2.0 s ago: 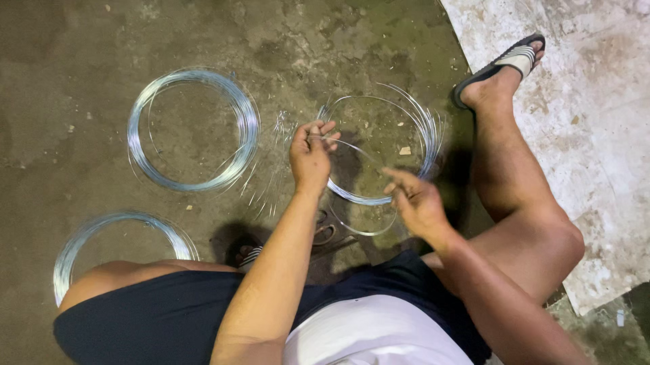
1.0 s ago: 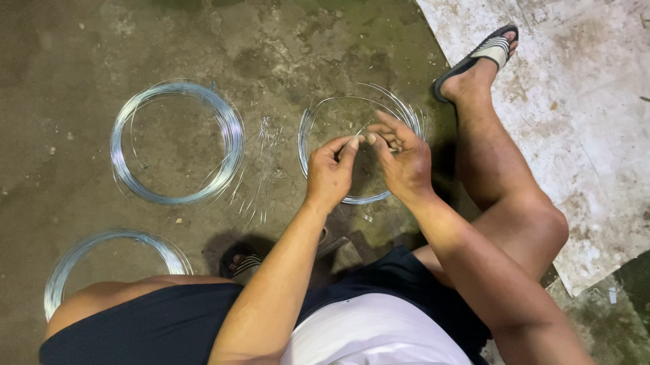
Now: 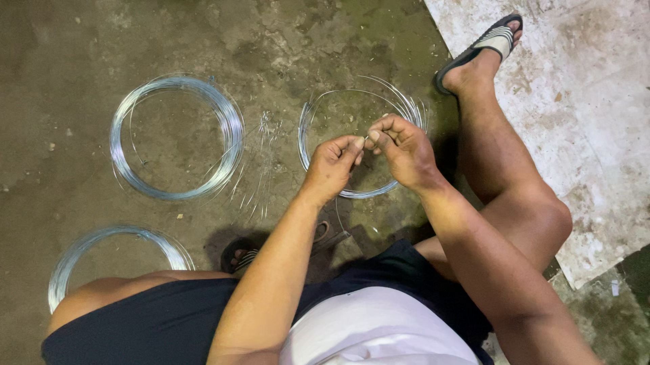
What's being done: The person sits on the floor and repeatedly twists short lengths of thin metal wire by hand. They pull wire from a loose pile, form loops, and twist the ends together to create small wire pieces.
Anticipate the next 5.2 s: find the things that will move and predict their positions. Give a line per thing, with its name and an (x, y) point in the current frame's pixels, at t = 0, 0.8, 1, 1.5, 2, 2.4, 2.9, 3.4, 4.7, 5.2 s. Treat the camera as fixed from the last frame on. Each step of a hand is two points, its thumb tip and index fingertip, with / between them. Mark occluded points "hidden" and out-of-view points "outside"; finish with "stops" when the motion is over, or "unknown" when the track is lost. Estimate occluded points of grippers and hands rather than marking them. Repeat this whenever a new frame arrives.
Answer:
thin silver wire strand: (364, 140) (331, 183) (328, 183) (336, 159) (358, 159) (363, 159) (368, 114) (388, 165) (380, 166) (382, 173)
left hand: (360, 142)/(368, 150) (325, 123)/(334, 120) (314, 121)/(324, 120) (277, 107)/(286, 105) (241, 103)/(254, 108) (239, 110)/(255, 117) (319, 117)/(309, 105) (388, 165)/(384, 159) (379, 164)/(376, 164) (377, 166)/(376, 177)
right hand: (374, 136)/(371, 136) (334, 184)/(337, 172) (333, 184)/(332, 175) (379, 179)/(378, 171) (430, 175)/(440, 173) (433, 179)/(438, 177) (410, 152)/(409, 153) (392, 166)/(390, 167) (386, 167)/(382, 169) (394, 182)/(395, 175)

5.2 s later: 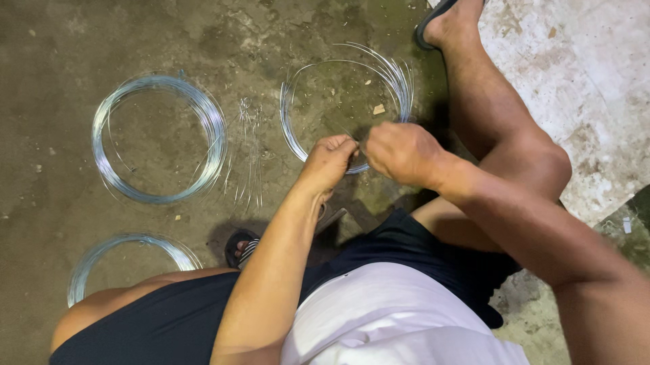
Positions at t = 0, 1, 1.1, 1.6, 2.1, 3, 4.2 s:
thin silver wire strand: (361, 148) (368, 153) (367, 149) (326, 95) (365, 151) (389, 144) hidden
left hand: (357, 141)/(357, 153) (363, 147)/(359, 160) (363, 144)/(362, 157) (364, 145)/(364, 140) (362, 147)/(364, 159) (375, 156)/(375, 152) (253, 190)/(239, 186)
right hand: (373, 155)/(372, 148) (383, 165)/(380, 156) (382, 160)/(381, 150) (379, 141)/(377, 145) (374, 156)/(374, 148) (396, 125)/(403, 137) (359, 168)/(355, 163)

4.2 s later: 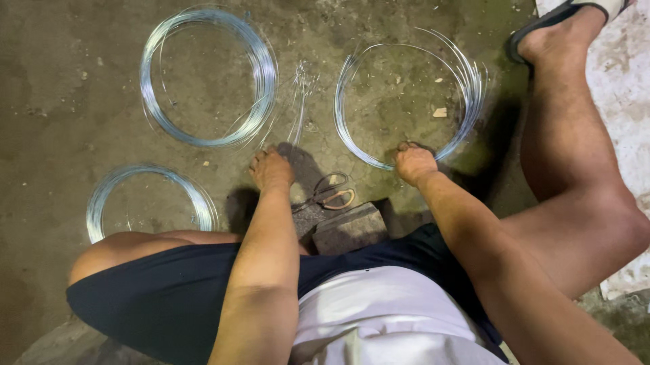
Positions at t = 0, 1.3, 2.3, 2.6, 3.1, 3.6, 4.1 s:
thin silver wire strand: hidden (395, 163) (392, 83) (405, 101) (395, 103) (369, 145) (385, 145)
left hand: (284, 158)/(270, 149) (268, 75)/(276, 65) (384, 95)/(393, 89) (399, 109)/(405, 108) (388, 98)/(398, 100) (335, 73)/(350, 73) (233, 62)/(257, 72)
right hand: (399, 165)/(395, 157) (479, 126)/(479, 120) (399, 142)/(401, 114) (417, 112)/(424, 82) (403, 137)/(407, 106) (386, 159)/(386, 154) (476, 169)/(488, 168)

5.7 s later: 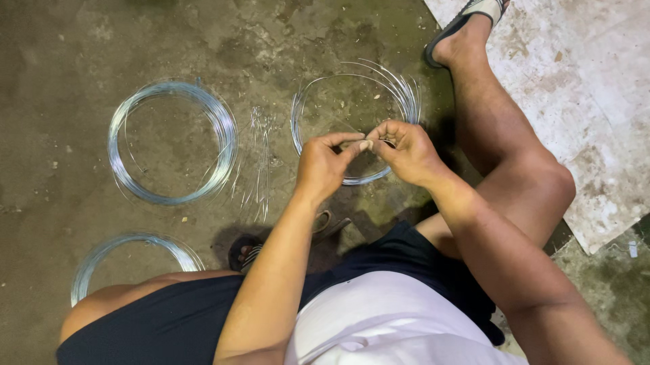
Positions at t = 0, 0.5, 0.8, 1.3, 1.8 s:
thin silver wire strand: (366, 141) (360, 145) (359, 145) (341, 128) (335, 103)
left hand: (364, 146)/(360, 138) (358, 140)/(360, 139) (355, 141)/(356, 140) (352, 149)/(348, 152) (361, 145)/(360, 152)

